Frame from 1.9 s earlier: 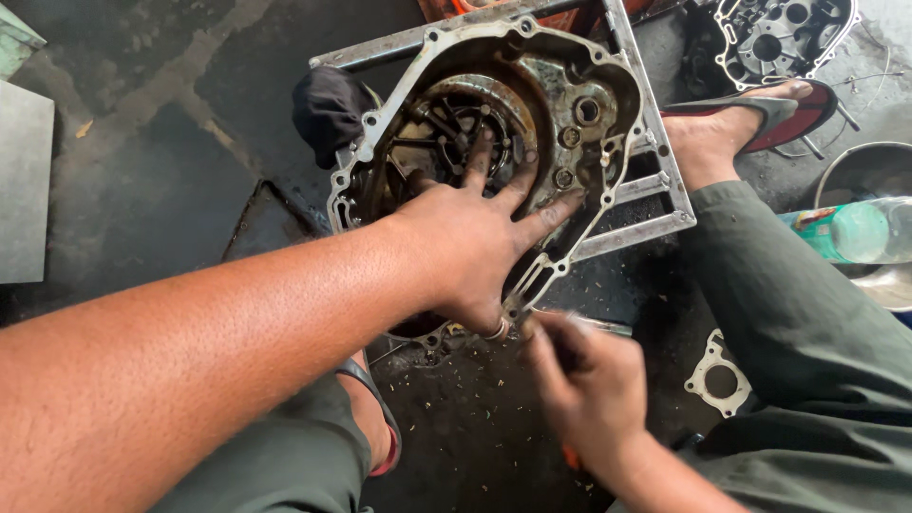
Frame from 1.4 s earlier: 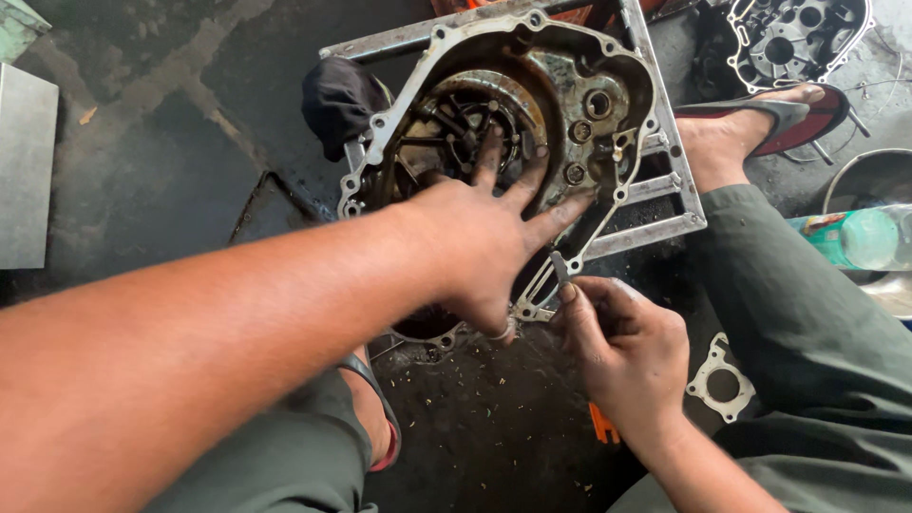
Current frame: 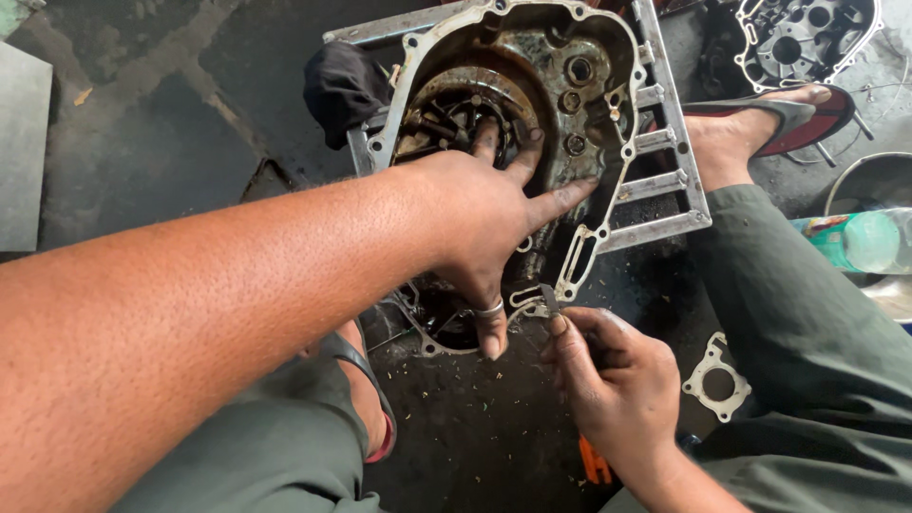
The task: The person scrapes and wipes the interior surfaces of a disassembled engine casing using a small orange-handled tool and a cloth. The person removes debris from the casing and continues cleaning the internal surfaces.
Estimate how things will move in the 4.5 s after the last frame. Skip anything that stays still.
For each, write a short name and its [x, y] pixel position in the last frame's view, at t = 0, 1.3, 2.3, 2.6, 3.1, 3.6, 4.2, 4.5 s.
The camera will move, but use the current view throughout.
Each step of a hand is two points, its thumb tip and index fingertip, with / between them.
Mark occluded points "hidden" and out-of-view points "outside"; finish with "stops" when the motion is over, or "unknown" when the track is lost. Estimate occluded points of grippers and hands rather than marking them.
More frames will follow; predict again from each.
orange-handled utility knife: [577, 396] [623, 369] [591, 399] [592, 400] [585, 393] [600, 386] [594, 378] [572, 400]
left hand: [474, 361]/[595, 179] [498, 362]/[594, 161] [516, 366]/[586, 149] [521, 368]/[589, 146] [515, 363]/[588, 149] [512, 365]/[589, 153] [512, 360]/[585, 156] [510, 356]/[581, 158]
right hand: [553, 325]/[543, 324] [606, 317]/[600, 324] [574, 313]/[555, 336] [573, 309]/[556, 335] [569, 315]/[550, 337] [585, 315]/[564, 324] [580, 320]/[582, 301] [559, 331]/[561, 313]

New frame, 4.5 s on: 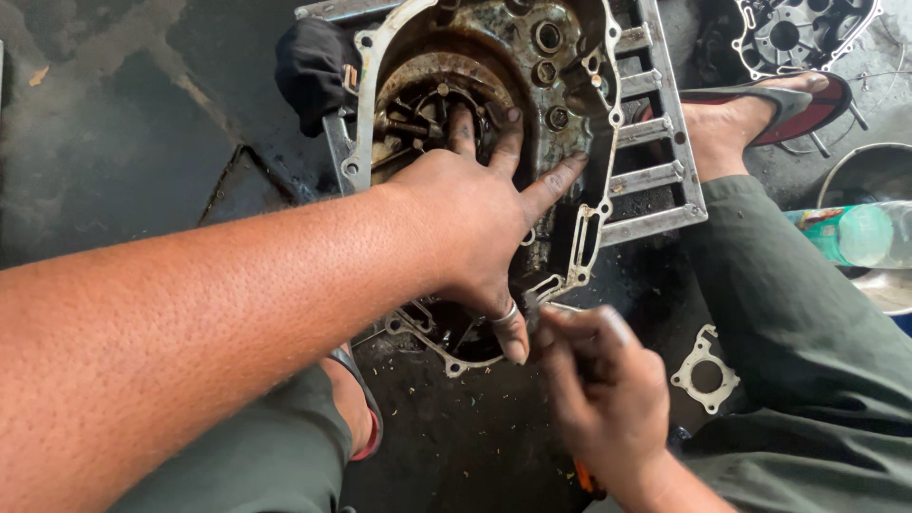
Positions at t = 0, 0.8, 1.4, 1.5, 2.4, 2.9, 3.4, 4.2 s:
orange-handled utility knife: [564, 406] [575, 392] [574, 419] [574, 426] [625, 375] [616, 349] [613, 350] [609, 357]
left hand: [501, 363]/[573, 155] [495, 371]/[579, 155] [472, 372]/[581, 153] [472, 375]/[586, 155] [474, 386]/[623, 226] [485, 382]/[614, 212] [490, 381]/[616, 210] [483, 378]/[616, 220]
right hand: [550, 334]/[553, 316] [556, 343]/[559, 328] [549, 357]/[551, 349] [547, 361]/[548, 350] [613, 380]/[600, 340] [606, 354]/[602, 314] [605, 356]/[602, 318] [599, 361]/[589, 328]

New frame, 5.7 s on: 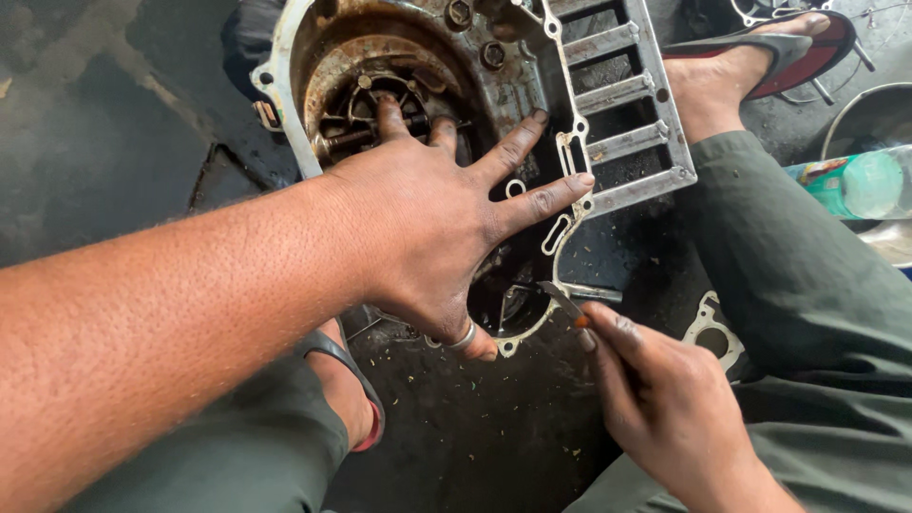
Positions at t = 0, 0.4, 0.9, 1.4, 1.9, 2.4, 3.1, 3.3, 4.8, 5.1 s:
oily metal engine casing cover: [435, 144] [433, 141] [435, 139] [440, 139] [442, 138] [424, 147] [417, 144] [417, 142] [403, 145] [404, 144]
orange-handled utility knife: [601, 341] [592, 350] [586, 365] [592, 351] [571, 377] [599, 341] [593, 364] stops
left hand: [468, 363]/[586, 187] [471, 362]/[585, 184] [463, 361]/[587, 189] [457, 357]/[584, 193] [468, 357]/[591, 189] [443, 378]/[579, 186] [472, 358]/[573, 163] [469, 356]/[579, 162] [514, 355]/[553, 131] [514, 354]/[555, 133]
right hand: [591, 343]/[583, 302] [584, 355]/[573, 319] [573, 359]/[564, 328] [580, 347]/[571, 319] [560, 369]/[549, 340] [588, 346]/[577, 311] [587, 358]/[581, 325] [586, 357]/[580, 322] [588, 327]/[567, 329] [582, 327]/[565, 325]

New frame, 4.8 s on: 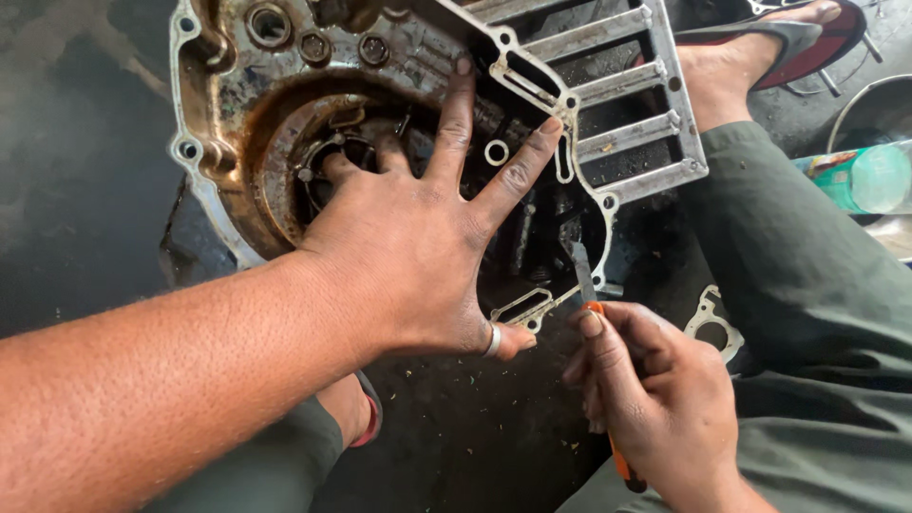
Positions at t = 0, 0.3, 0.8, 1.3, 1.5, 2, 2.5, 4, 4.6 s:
orange-handled utility knife: [606, 370] [599, 367] [587, 368] [588, 373] [575, 383] [579, 381] [588, 375] [596, 374] [587, 372]
left hand: [514, 357]/[551, 123] [514, 357]/[554, 125] [517, 357]/[550, 124] [517, 355]/[551, 123] [513, 355]/[547, 129] [440, 375]/[539, 179] [463, 372]/[535, 180] [471, 369]/[543, 169] [474, 365]/[545, 166]
right hand: [590, 326]/[569, 327] [584, 326]/[566, 323] [576, 325]/[563, 320] [576, 333]/[565, 325] [562, 332]/[558, 324] [561, 345]/[554, 334] [575, 340]/[564, 326] [578, 337]/[567, 331] [564, 340]/[557, 328]

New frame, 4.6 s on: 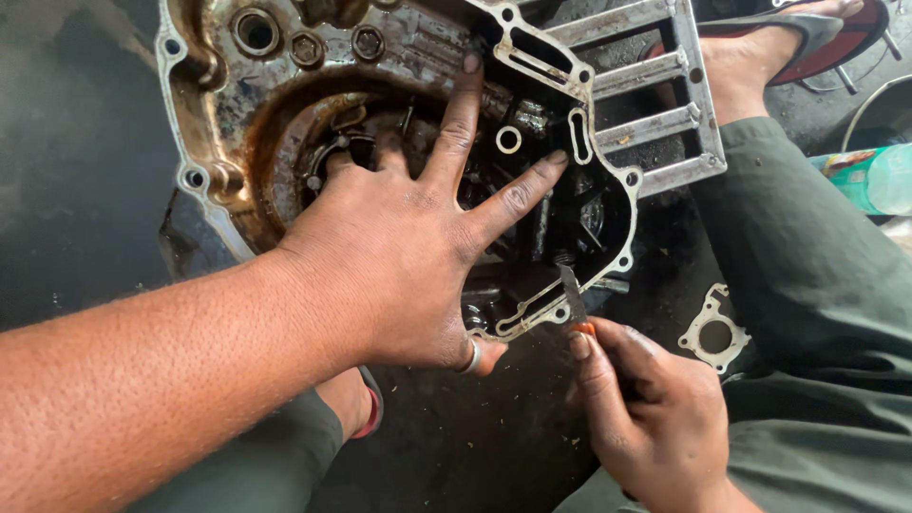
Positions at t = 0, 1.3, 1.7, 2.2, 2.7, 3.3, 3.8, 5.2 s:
orange-handled utility knife: [600, 376] [607, 380] [596, 378] [574, 382] [556, 391] [603, 385] [564, 384] [661, 352]
left hand: [485, 368]/[563, 162] [486, 362]/[557, 167] [476, 385]/[567, 163] [475, 376]/[565, 168] [475, 365]/[571, 156] [484, 369]/[570, 168] [484, 371]/[567, 168] [499, 375]/[567, 155]
right hand: [577, 343]/[569, 330] [580, 349]/[576, 330] [571, 352]/[564, 334] [557, 362]/[549, 345] [545, 369]/[536, 348] [589, 357]/[581, 341] [552, 359]/[544, 342] [619, 327]/[616, 317]

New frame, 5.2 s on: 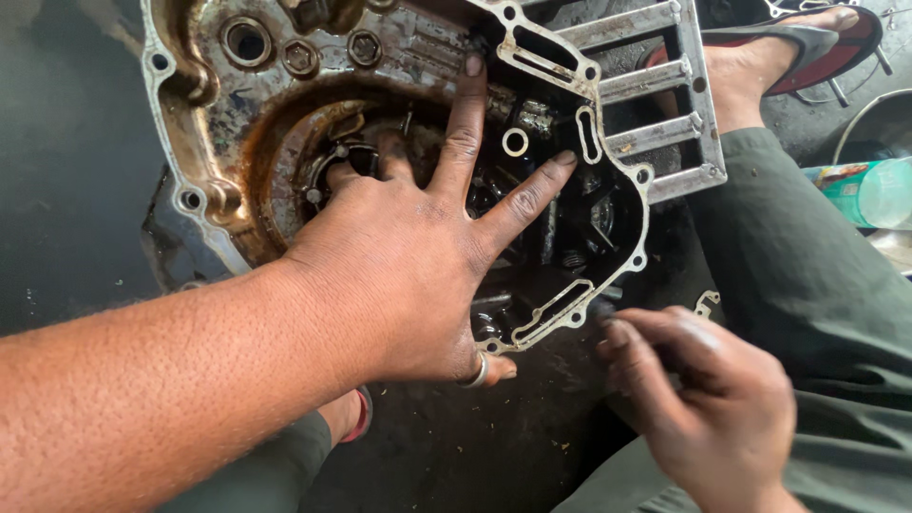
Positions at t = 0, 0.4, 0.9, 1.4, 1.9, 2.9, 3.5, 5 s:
oily metal engine casing cover: [396, 154] [396, 151] [395, 151] [379, 159] [390, 193] [386, 198] [419, 195] [406, 221]
orange-handled utility knife: [658, 359] [635, 374] [639, 370] [676, 342] [689, 341] [682, 344] [712, 296] [713, 254]
left hand: [495, 379]/[570, 158] [488, 381]/[557, 168] [493, 378]/[563, 161] [506, 388]/[516, 182] [552, 343]/[603, 172] [552, 355]/[645, 173] [456, 438]/[612, 231] [540, 362]/[602, 157]
right hand: [616, 333]/[614, 322] [604, 340]/[616, 323] [606, 336]/[622, 324] [641, 311]/[642, 282] [642, 310]/[653, 291] [627, 282]/[646, 258] [694, 293]/[662, 227] [726, 308]/[715, 224]

